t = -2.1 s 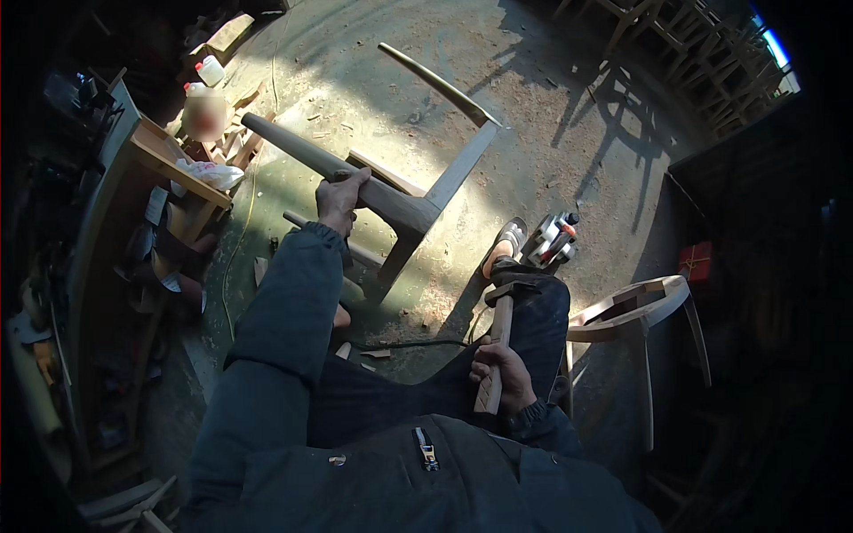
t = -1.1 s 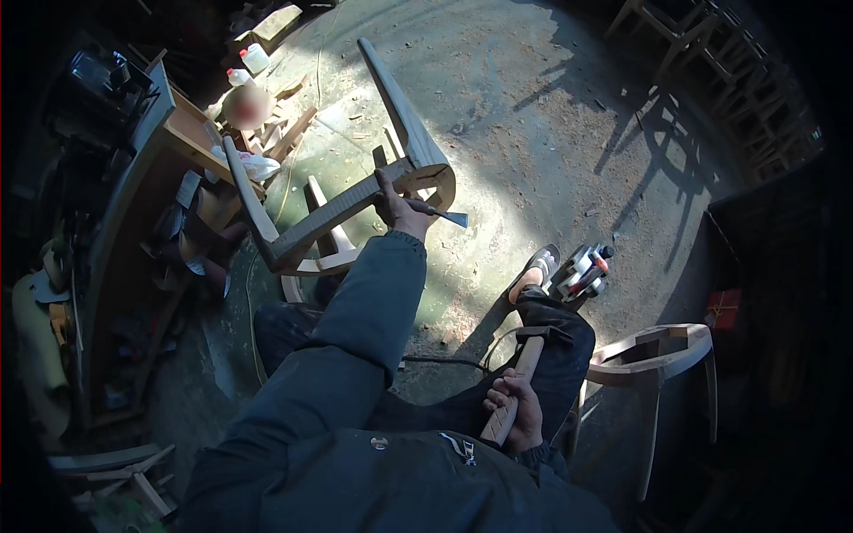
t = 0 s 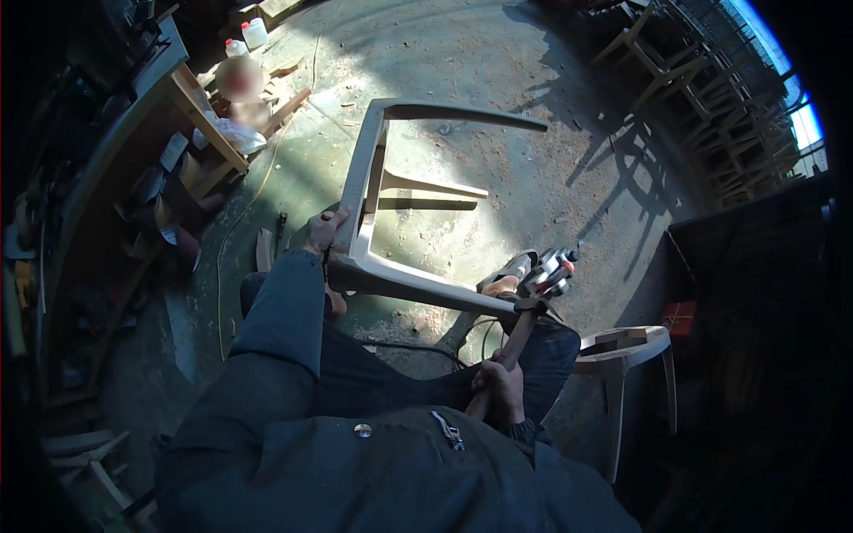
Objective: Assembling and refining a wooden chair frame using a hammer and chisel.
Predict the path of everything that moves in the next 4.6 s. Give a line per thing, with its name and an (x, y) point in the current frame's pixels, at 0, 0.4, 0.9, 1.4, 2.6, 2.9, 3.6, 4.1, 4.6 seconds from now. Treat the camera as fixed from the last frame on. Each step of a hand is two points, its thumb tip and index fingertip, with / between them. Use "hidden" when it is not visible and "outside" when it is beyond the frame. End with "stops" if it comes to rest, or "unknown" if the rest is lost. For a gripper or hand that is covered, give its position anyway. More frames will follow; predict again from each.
wooden chair frame: (380, 200) (368, 217) stops
claw hammer with wooden handle: (513, 346) (501, 346) (486, 352) (481, 348) (475, 307) (486, 283) (433, 188) (395, 69) (344, 142)
chisel with wooden handle: (328, 237) (343, 265) (309, 259) (313, 255) (335, 265) (343, 257) (345, 256) (353, 254) (342, 262)
left hand: (349, 208)/(349, 222) (369, 237)/(360, 256) (296, 220)/(300, 238) (297, 213)/(302, 227) (329, 228)/(329, 252) (332, 222)/(335, 240) (363, 233)/(355, 238) (376, 231)/(365, 247) (361, 237)/(355, 248)
right hand: (485, 362)/(495, 356) (473, 361)/(484, 353) (462, 365)/(470, 357) (457, 370)/(466, 364) (454, 342)/(461, 325) (459, 321)/(469, 302) (435, 239)/(438, 214) (380, 157)/(383, 136) (316, 137)/(321, 124)

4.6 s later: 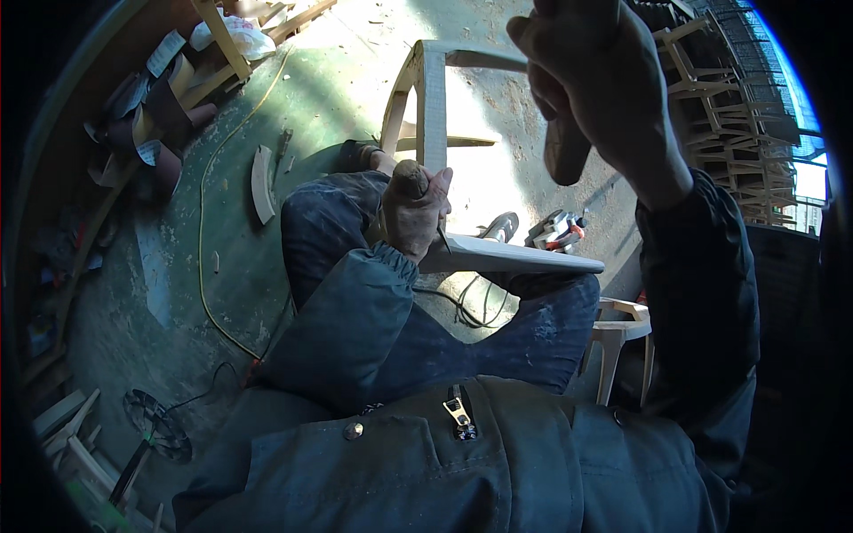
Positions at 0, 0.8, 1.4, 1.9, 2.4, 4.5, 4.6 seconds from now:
claw hammer with wooden handle: (570, 80) (480, 48) (451, 127) (484, 152) (531, 174) (553, 152) (552, 159)
chisel with wooden handle: (420, 197) (421, 208) (428, 212) (440, 201) stops
left hand: (450, 172)/(439, 184) (438, 185)/(426, 198) (442, 190)/(433, 197) (441, 161)/(429, 175) (480, 171)/(463, 184) (463, 170)/(450, 187) (474, 173)/(460, 189)
right hand: (527, 52)/(540, 41) (480, 107)/(472, 95) (500, 162)/(493, 165) (516, 194)/(515, 185) (542, 214)/(546, 205) (544, 200)/(549, 190) (544, 208)/(549, 196)

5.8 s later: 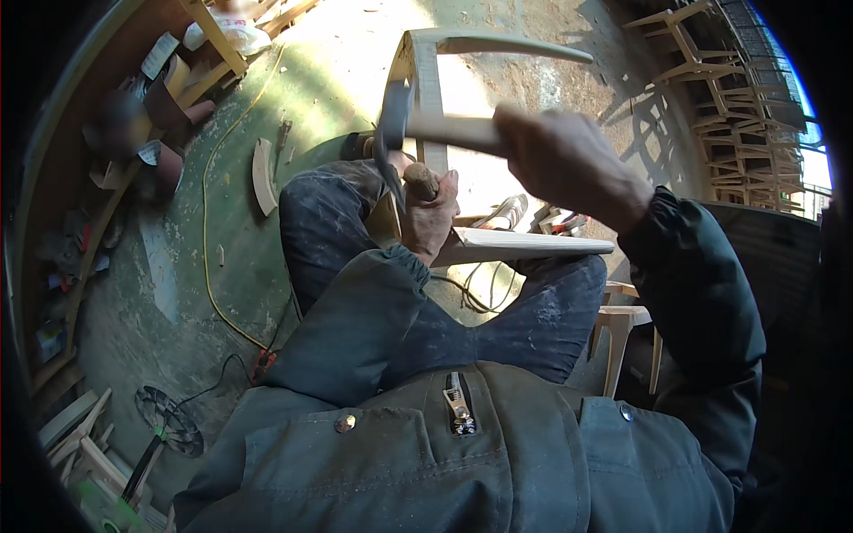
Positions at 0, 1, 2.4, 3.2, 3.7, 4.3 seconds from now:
claw hammer with wooden handle: (460, 132) (448, 78) (500, 161) (460, 147) (454, 184) (458, 192)
chisel with wooden handle: (429, 195) (427, 213) (444, 191) (433, 215) (438, 217) (446, 222)
left hand: (453, 176)/(449, 193) (445, 188)/(439, 203) (474, 166)/(461, 182) (459, 186)/(451, 200) (459, 192)/(452, 205) (464, 192)/(459, 204)
right hand: (522, 143)/(519, 145) (478, 121)/(482, 109) (534, 200)/(532, 189) (516, 142)/(514, 142) (504, 172)/(506, 177) (508, 184)/(504, 187)

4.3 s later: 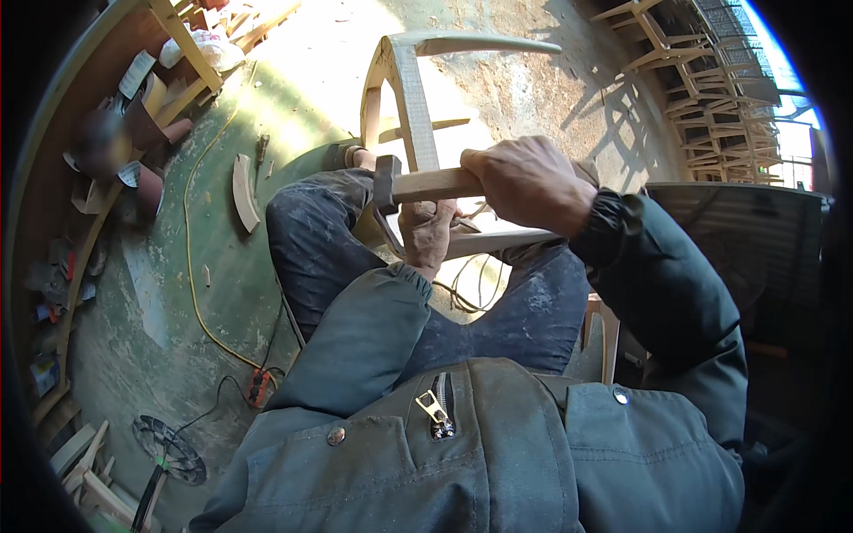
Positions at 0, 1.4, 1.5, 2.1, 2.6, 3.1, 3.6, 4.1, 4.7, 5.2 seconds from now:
claw hammer with wooden handle: (443, 184) (481, 100) (461, 153) (442, 185) (414, 154) (423, 172) (488, 146) (515, 155) (440, 165) (446, 186)
chisel with wooden handle: (432, 216) (438, 192) (432, 197) (426, 214) (424, 208) (424, 212) (417, 191) (445, 189) (412, 208) (421, 220)
left hand: (447, 185)/(443, 197) (460, 177)/(454, 188) (457, 182)/(449, 194) (446, 194)/(438, 205) (441, 194)/(428, 194) (437, 200)/(422, 193) (418, 159)/(413, 167) (473, 172)/(460, 191) (436, 184)/(432, 203) (432, 195)/(422, 205)
right hand: (491, 172)/(486, 175) (504, 138)/(505, 137) (511, 145)/(509, 151) (477, 181)/(479, 180) (465, 165)/(462, 162) (468, 167)/(468, 168) (514, 186)/(514, 174) (527, 196)/(530, 186) (483, 162)/(483, 164) (481, 174)/(484, 181)

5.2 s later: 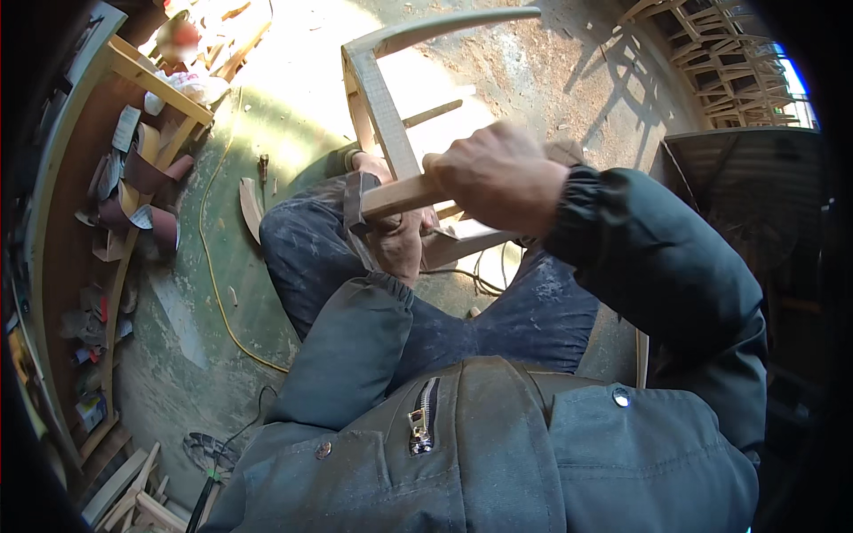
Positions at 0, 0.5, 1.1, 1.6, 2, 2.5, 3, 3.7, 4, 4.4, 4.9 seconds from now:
wooden chair frame: (392, 133) (392, 133) (392, 133) (392, 133) (392, 133) (392, 133) (392, 133) (392, 133) (392, 133) (404, 143) (409, 171)
claw hammer with wooden handle: (411, 193) (380, 145) (404, 137) (384, 114) (401, 195) (418, 133) (401, 165) (463, 105) (509, 209) (600, 255) (597, 261)
chisel with wooden handle: (409, 225) (407, 218) (406, 210) (416, 212) (410, 225) (406, 212) (405, 209) (399, 195) (473, 211) (593, 231) (598, 234)
left hand: (415, 198)/(407, 209) (413, 192)/(405, 202) (420, 181)/(418, 196) (432, 184)/(429, 198) (421, 199)/(417, 211) (421, 185)/(415, 199) (423, 185)/(415, 197) (378, 167)/(386, 178) (446, 185)/(476, 181) (419, 209)/(411, 204) (414, 190)/(393, 177)
right hand: (445, 174)/(451, 179) (431, 162)/(429, 154) (447, 168)/(438, 156) (436, 137)/(433, 137) (437, 174)/(440, 176) (463, 164)/(452, 155) (442, 150)/(439, 154) (461, 164)/(468, 150) (504, 259)/(508, 227) (589, 250)/(582, 248) (592, 255)/(587, 257)

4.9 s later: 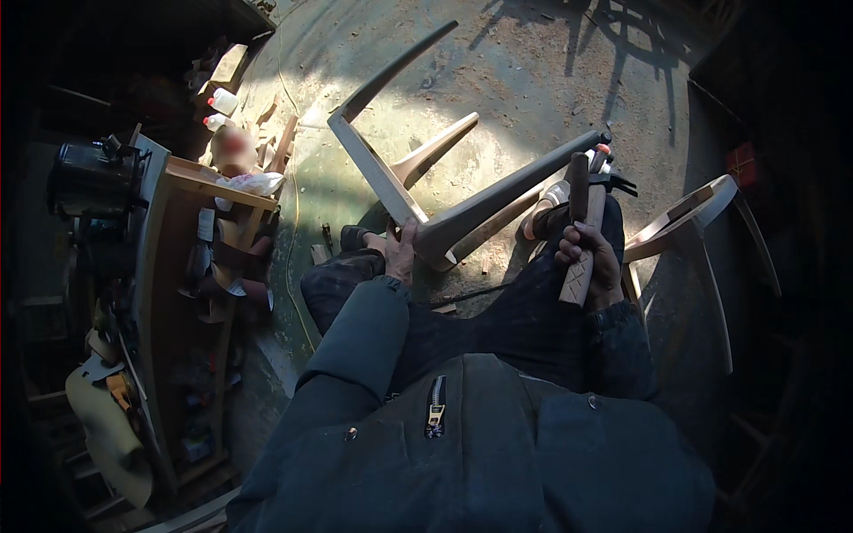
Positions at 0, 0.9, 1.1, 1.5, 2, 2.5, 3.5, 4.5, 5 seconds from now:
wooden chair frame: (407, 207) (405, 196) (394, 185) (393, 187) (370, 175) (368, 168) (378, 200) (457, 58) (515, 35)
chisel with wooden handle: (578, 200) (580, 192) (581, 188) (564, 188) (570, 189) (564, 188) (571, 191) (576, 192) (589, 199)
left hand: (410, 221)/(401, 215) (317, 172)/(353, 173) (306, 183)/(342, 183) (303, 185)/(337, 184) (350, 170)/(366, 174) (358, 153)/(365, 160) (347, 198)/(361, 201) (477, 107)/(455, 89) (522, 106)/(527, 80)
right hand: (579, 224)/(576, 229) (579, 219)/(574, 222) (580, 217)/(576, 224) (566, 215)/(562, 218) (573, 217)/(570, 222) (567, 215)/(563, 218) (574, 218)/(568, 219) (578, 219)/(575, 225) (592, 224)/(581, 222)

